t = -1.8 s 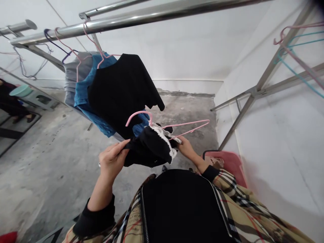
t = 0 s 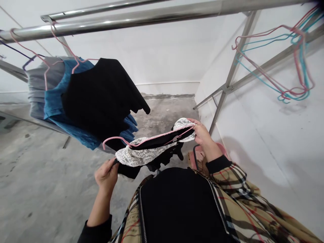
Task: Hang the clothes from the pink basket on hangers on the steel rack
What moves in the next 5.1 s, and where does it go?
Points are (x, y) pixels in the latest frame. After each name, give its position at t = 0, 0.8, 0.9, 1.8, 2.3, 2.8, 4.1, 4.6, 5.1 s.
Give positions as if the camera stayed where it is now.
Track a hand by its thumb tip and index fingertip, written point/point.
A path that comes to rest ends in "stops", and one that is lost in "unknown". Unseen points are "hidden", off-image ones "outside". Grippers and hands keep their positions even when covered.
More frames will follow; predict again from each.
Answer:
black top with white lace collar: (153, 150) (154, 137) (154, 137) (159, 146) (162, 142) (163, 139) hidden (143, 89) (125, 117)
pink wire hanger: (139, 142) (131, 134) (132, 133) (140, 131) (148, 122) (158, 125) hidden (137, 50) (137, 50)
left hand: (116, 161)/(117, 159) (119, 151)/(119, 148) (117, 150)/(117, 146) (124, 143)/(127, 143) (126, 132)/(124, 123) (135, 130)/(138, 125) (141, 148)/(143, 144) (167, 150)/(166, 147) (193, 157)/(191, 156)
right hand: (187, 128)/(186, 120) (188, 143)/(183, 135) (194, 130)/(192, 119) (181, 127)/(181, 128) (189, 121)/(193, 127) (187, 123)/(189, 126) unknown

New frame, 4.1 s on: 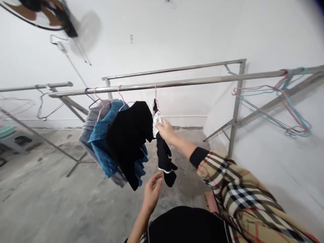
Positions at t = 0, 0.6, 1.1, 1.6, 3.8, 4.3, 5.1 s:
black top with white lace collar: hidden (173, 123) (167, 128) stops
khaki collared shirt: (241, 222) (241, 222) (241, 222) (245, 219) (243, 195) (230, 168) (212, 167)
left hand: (162, 178)/(161, 173) (187, 183)/(185, 180) (217, 197)/(213, 196) (225, 208)/(221, 209) (232, 186)/(228, 178) (212, 168)/(202, 160) (191, 155)/(192, 152)

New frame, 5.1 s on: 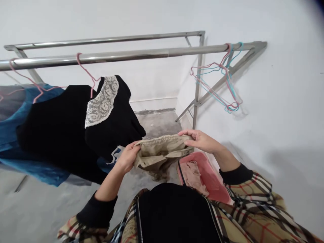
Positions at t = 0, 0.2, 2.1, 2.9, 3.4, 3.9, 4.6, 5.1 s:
khaki collared shirt: (161, 154) (161, 162) (131, 167) (146, 166) (157, 171) (143, 172) (143, 164) (148, 158)
pink wire hanger: (219, 84) (219, 84) (174, 168) (167, 165) (171, 154) (163, 153) (134, 147) (129, 147)
left hand: (143, 145)/(146, 142) (150, 155)/(152, 153) (124, 148)/(126, 150) (162, 174)/(166, 170) (146, 164)/(149, 158) (129, 164)/(133, 159) (107, 164)/(110, 159) (120, 163)/(122, 160)
right hand: (185, 143)/(178, 135) (186, 140)/(181, 137) (186, 164)/(186, 165) (159, 162)/(160, 167) (164, 155)/(168, 161) (172, 157)/(173, 155) (174, 146)/(173, 143) (175, 152)/(172, 140)

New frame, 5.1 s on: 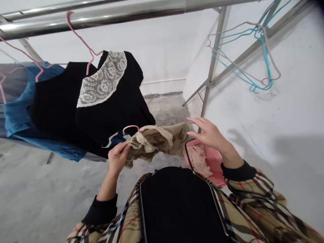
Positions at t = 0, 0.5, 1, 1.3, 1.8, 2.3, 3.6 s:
black top with white lace collar: (111, 97) (111, 97) (111, 97) (111, 97) (111, 97) (111, 97) (112, 112)
khaki collared shirt: (157, 140) (161, 140) (169, 141) (170, 143) (163, 141) (165, 145) (177, 108)
pink wire hanger: (138, 130) (159, 128) (178, 118) (169, 125) (145, 123) (154, 128) (144, 21)
left hand: (130, 144)/(132, 141) (142, 139)/(145, 136) (132, 135)/(134, 135) (143, 139)/(143, 131) (127, 139)/(130, 135) (134, 141)/(138, 138) (88, 111)/(83, 99)
right hand: (186, 136)/(183, 123) (177, 130)/(175, 132) (186, 125)/(187, 127) (182, 128)/(186, 134) (204, 125)/(203, 128) (191, 136)/(187, 132) (192, 64)/(190, 54)

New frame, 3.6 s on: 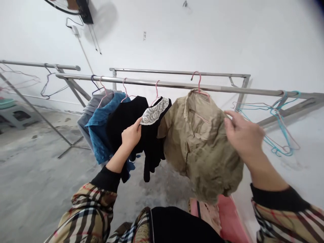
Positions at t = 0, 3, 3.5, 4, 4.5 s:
black top with white lace collar: (153, 132) (136, 123) stops
pink wire hanger: (157, 97) hidden hidden (137, 95) (137, 95)
khaki collared shirt: (202, 145) (163, 119) stops
pink wire hanger: (199, 93) hidden hidden (164, 93) (164, 93)
cream lace top: hidden (237, 203) (213, 177) (203, 179) (211, 185)
right hand: (225, 120)/(224, 113) (227, 205)/(224, 210) (229, 187)/(229, 177) (226, 157)/(219, 148) (213, 157)/(206, 146)

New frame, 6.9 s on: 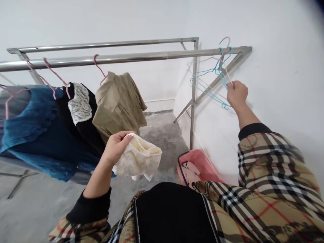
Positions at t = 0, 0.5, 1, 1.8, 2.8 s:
cream lace top: (139, 157) (142, 163) (146, 156) (147, 155) (150, 164)
pale pink wire hanger: (215, 76) (204, 104) (173, 161) (174, 154) (168, 151)
left hand: (135, 136)/(135, 134) (130, 137)/(132, 133) (136, 134)/(138, 131) (164, 158)/(168, 149) (139, 153)/(143, 148)
right hand: (229, 84)/(228, 85) (209, 136)/(206, 135) (182, 161)/(178, 164) (166, 151)/(163, 156) (182, 151)/(184, 152)

